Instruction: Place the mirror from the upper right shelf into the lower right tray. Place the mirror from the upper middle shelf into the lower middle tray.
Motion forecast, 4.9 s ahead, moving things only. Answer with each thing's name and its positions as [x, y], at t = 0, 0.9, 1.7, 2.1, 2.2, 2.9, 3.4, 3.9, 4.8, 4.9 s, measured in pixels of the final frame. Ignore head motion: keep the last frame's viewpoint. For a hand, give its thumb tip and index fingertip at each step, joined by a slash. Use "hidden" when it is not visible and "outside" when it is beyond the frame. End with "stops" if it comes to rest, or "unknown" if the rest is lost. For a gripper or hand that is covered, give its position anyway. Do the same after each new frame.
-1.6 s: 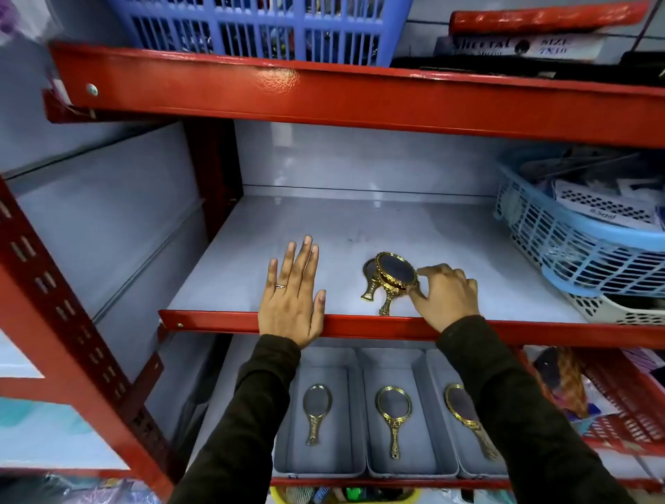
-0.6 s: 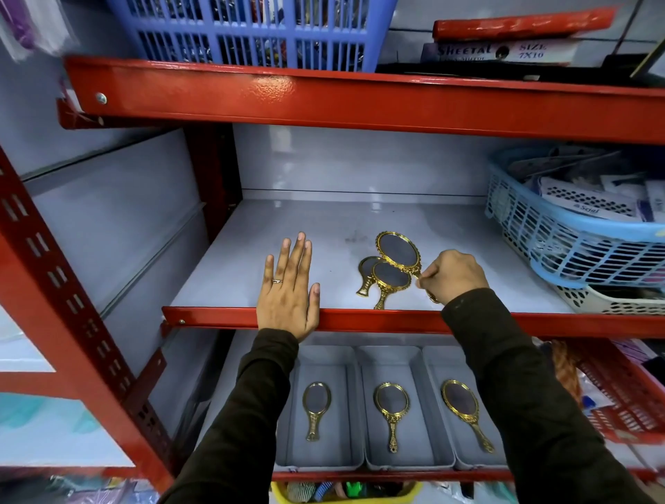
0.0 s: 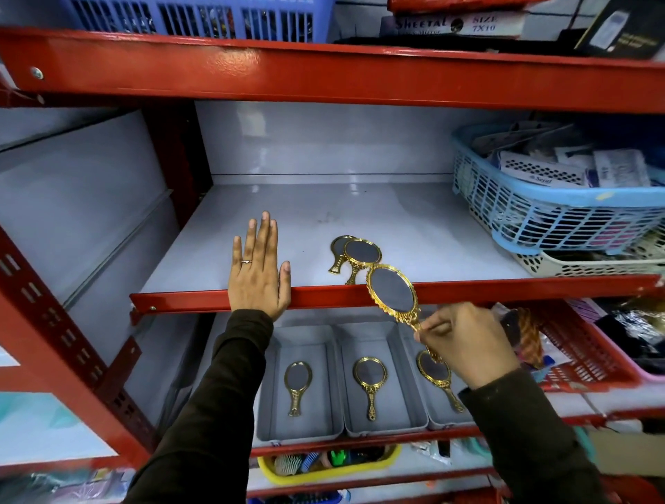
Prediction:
large oval gold hand mirror: [399, 299] [443, 376] [430, 373] stops
medium round gold hand mirror: [361, 257] [361, 257] [361, 257] [361, 257] [361, 257] [359, 249] [360, 280] [370, 373] stops
right hand: [417, 334]/[421, 337] [466, 393]/[465, 393] [431, 368]/[434, 368] [371, 277]/[380, 282] [357, 260]/[375, 267] [358, 260]/[378, 252] [365, 311]/[377, 315] [377, 392]/[386, 391] [358, 372]/[373, 375] [347, 340]/[362, 346]

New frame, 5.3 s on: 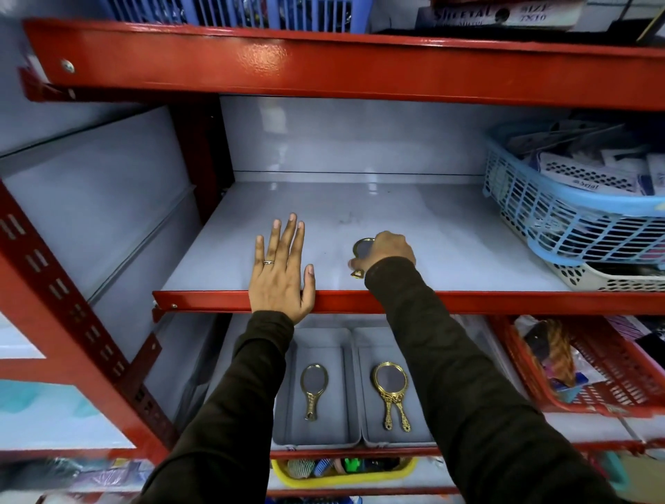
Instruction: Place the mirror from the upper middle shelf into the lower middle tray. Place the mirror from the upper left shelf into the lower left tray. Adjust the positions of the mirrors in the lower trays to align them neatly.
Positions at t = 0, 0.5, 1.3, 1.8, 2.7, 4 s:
small gold hand mirror: [363, 254] [354, 248] [327, 377] [317, 382] stops
left hand: [307, 268]/[294, 223] [307, 269]/[294, 223] [306, 267]/[294, 224] [307, 267]/[297, 225] [309, 278]/[294, 240] [444, 378]/[440, 406]
right hand: [353, 259]/[372, 259] [354, 269]/[366, 268] [342, 404]/[341, 403] [311, 402]/[320, 402] [382, 380]/[377, 377] [485, 365]/[474, 384]

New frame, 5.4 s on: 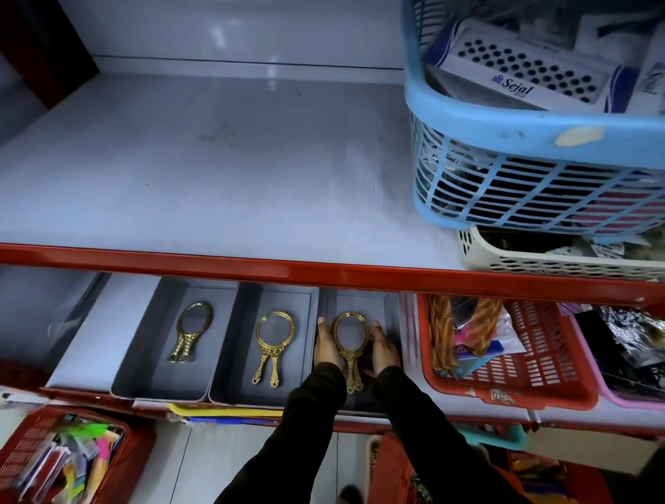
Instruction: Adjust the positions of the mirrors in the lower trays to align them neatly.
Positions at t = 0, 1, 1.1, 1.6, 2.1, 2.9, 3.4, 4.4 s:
left hand: [325, 316]/[333, 329] [322, 329]/[334, 335] [322, 329]/[337, 334] [320, 319]/[332, 329] [328, 324]/[337, 336] [327, 322]/[335, 334] [312, 315]/[320, 320] [226, 315]/[247, 332]
right hand: [375, 326]/[362, 337] [377, 328]/[364, 342] [376, 327]/[363, 342] [377, 322]/[360, 338] [371, 327]/[361, 340] [370, 332]/[363, 339] [380, 315]/[370, 320] [279, 329]/[277, 336]

